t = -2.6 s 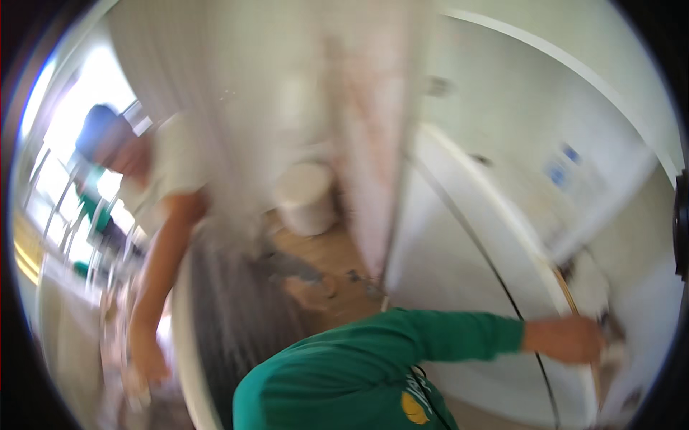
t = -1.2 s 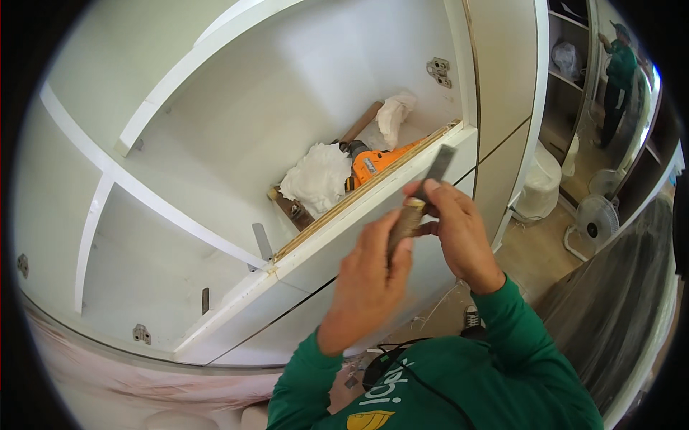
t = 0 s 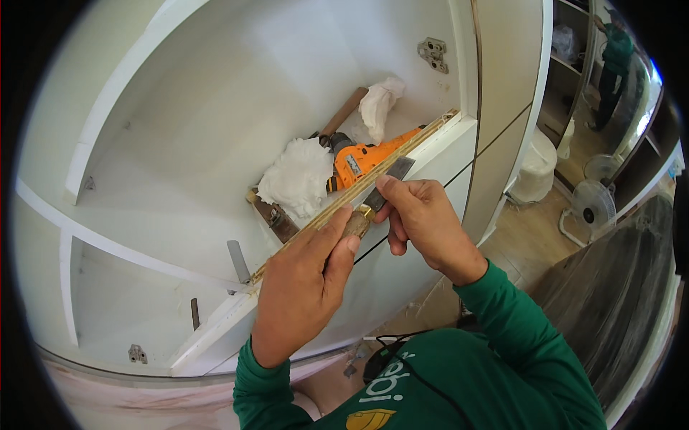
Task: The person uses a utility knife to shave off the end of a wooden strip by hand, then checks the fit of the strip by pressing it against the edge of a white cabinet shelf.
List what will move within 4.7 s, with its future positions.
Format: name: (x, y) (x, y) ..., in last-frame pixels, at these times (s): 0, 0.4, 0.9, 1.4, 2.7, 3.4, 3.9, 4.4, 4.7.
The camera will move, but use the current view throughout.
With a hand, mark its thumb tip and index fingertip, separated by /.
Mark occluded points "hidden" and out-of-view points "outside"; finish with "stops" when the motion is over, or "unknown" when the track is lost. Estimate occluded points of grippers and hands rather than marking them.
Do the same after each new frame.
wooden-handled chisel knife: (366, 211) (365, 212) (364, 209) (367, 209) (392, 183) (405, 168) (408, 165) (416, 153) (417, 157)
left hand: (351, 241)/(344, 208) (353, 241)/(347, 209) (349, 238)/(343, 209) (358, 234)/(351, 201) (382, 209)/(375, 181) (400, 189)/(389, 164) (403, 190)/(391, 192) (404, 170)/(393, 170) (413, 178)/(404, 170)
right hand: (383, 176)/(384, 221) (388, 178)/(384, 223) (386, 174)/(381, 218) (391, 173)/(387, 215) (416, 150)/(409, 192) (423, 144)/(418, 177) (426, 139)/(422, 170) (430, 130)/(426, 159) (434, 134)/(428, 161)

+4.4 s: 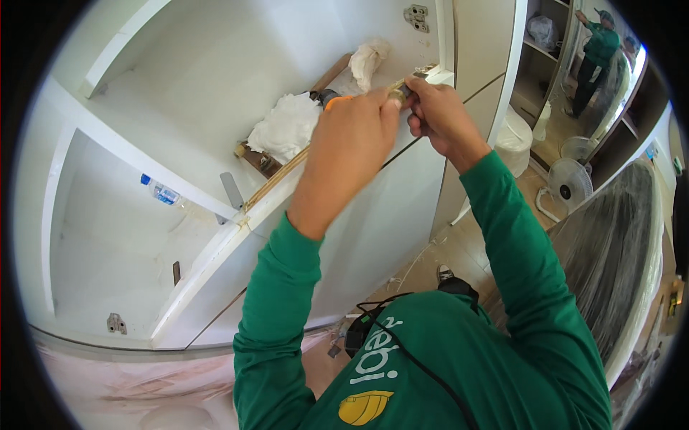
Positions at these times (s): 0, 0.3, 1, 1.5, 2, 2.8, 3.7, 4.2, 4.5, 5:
wooden-handled chisel knife: (399, 94) (400, 96) (399, 101) (406, 92) (408, 96) (413, 85) (412, 94) (412, 86) stops
left hand: (391, 100)/(380, 105) (399, 104)/(389, 105) (396, 108)/(387, 108) (404, 102)/(393, 106) (407, 100)/(398, 102) (408, 91)/(396, 107) (411, 101)/(402, 97) (410, 92)/(400, 94) (410, 89)/(397, 100) (414, 87)/(399, 98)
right hand: (410, 79)/(408, 104) (414, 82)/(409, 105) (416, 80)/(404, 105) (419, 78)/(405, 101) (422, 79)/(408, 99) (426, 76)/(413, 91) (428, 82)/(406, 95) (427, 76)/(411, 92) (425, 77)/(417, 93) (423, 75)/(413, 88)

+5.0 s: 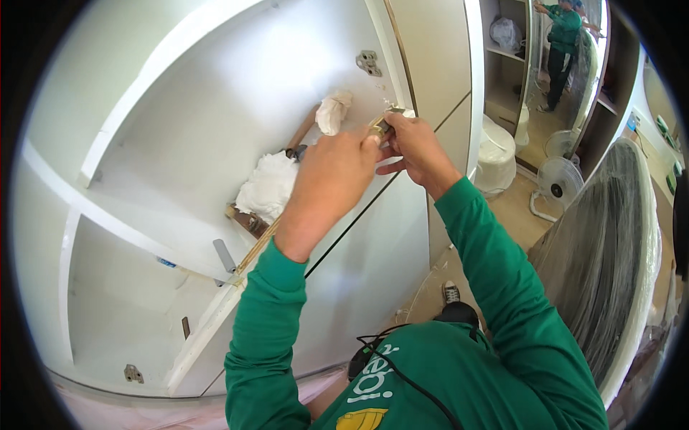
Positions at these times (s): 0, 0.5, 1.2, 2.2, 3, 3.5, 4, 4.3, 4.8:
wooden-handled chisel knife: (379, 129) (378, 145) (461, 206) (512, 214) (504, 184) (518, 198) (492, 214) (496, 225) (464, 209)
left hand: (375, 137)/(366, 148) (374, 165)/(363, 144) (406, 118)/(389, 112) (383, 149)/(373, 126) (342, 153)/(338, 160) (337, 154)/(335, 143) (331, 162)/(333, 151) (353, 137)/(347, 147) (321, 160)/(315, 148)
right hand: (388, 119)/(381, 133) (392, 124)/(381, 150) (465, 176)/(452, 198) (519, 188)/(505, 200) (506, 160)/(496, 172) (524, 173)/(513, 184) (501, 182)/(485, 199) (506, 193)/(490, 210) (475, 178)/(457, 193)

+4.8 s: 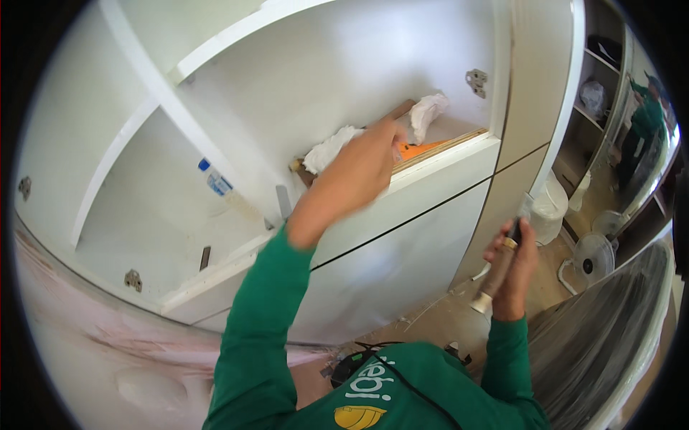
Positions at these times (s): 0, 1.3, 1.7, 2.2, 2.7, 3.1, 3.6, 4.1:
wooden-handled chisel knife: (508, 244) (379, 197) (378, 200) (383, 200) (386, 194) (389, 191) (398, 180) (404, 177)
left hand: (400, 151)/(397, 138) (362, 225)/(370, 191) (360, 229)/(370, 195) (361, 231)/(378, 192) (366, 223)/(383, 188) (371, 219)/(386, 185) (379, 208)/(389, 177) (386, 206)/(395, 178)
right hand: (528, 219)/(508, 227) (400, 175)/(393, 203) (398, 177)/(390, 206) (402, 177)/(391, 207) (408, 172)/(394, 204) (409, 168)/(401, 200) (417, 163)/(407, 193) (425, 159)/(411, 184)

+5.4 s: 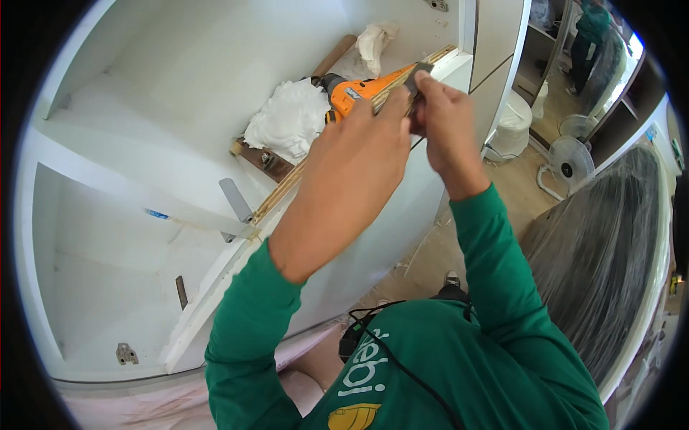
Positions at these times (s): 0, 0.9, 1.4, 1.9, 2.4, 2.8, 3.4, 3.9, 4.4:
wooden-handled chisel knife: (409, 94) (394, 105) (388, 112) (393, 105) (396, 106) (406, 94) stops
left hand: (402, 128)/(398, 94) (382, 138)/(382, 105) (375, 148)/(378, 109) (380, 135)/(382, 106) (386, 135)/(379, 109) (397, 125)/(388, 98) (403, 124)/(392, 102) (408, 124)/(395, 105) (395, 122)/(393, 95)
right hand: (422, 72)/(412, 99) (411, 82)/(399, 111) (405, 88)/(392, 121) (409, 83)/(394, 111) (411, 80)/(400, 105) (413, 72)/(404, 94) (417, 74)/(407, 96) (422, 75)/(413, 95) (418, 77)/(406, 101)

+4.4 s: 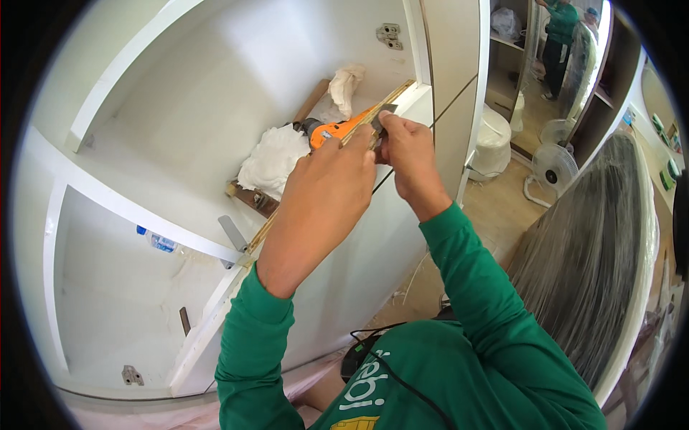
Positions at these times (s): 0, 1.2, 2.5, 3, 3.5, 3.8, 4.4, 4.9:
wooden-handled chisel knife: (376, 131) (386, 121) (393, 117) (387, 118) (392, 113) (406, 97) (395, 108) (390, 111)
left hand: (363, 156)/(362, 132) (377, 143)/(369, 130) (387, 134)/(380, 125) (380, 136)/(379, 124) (385, 127)/(382, 120) (397, 117)/(395, 111) (387, 123)/(385, 114) (382, 128)/(384, 114)
right hand: (384, 112)/(376, 135) (394, 104)/(385, 119) (400, 100)/(393, 115) (396, 101)/(385, 118) (401, 99)/(391, 114) (409, 88)/(401, 102) (405, 93)/(397, 108) (401, 97)/(391, 115)

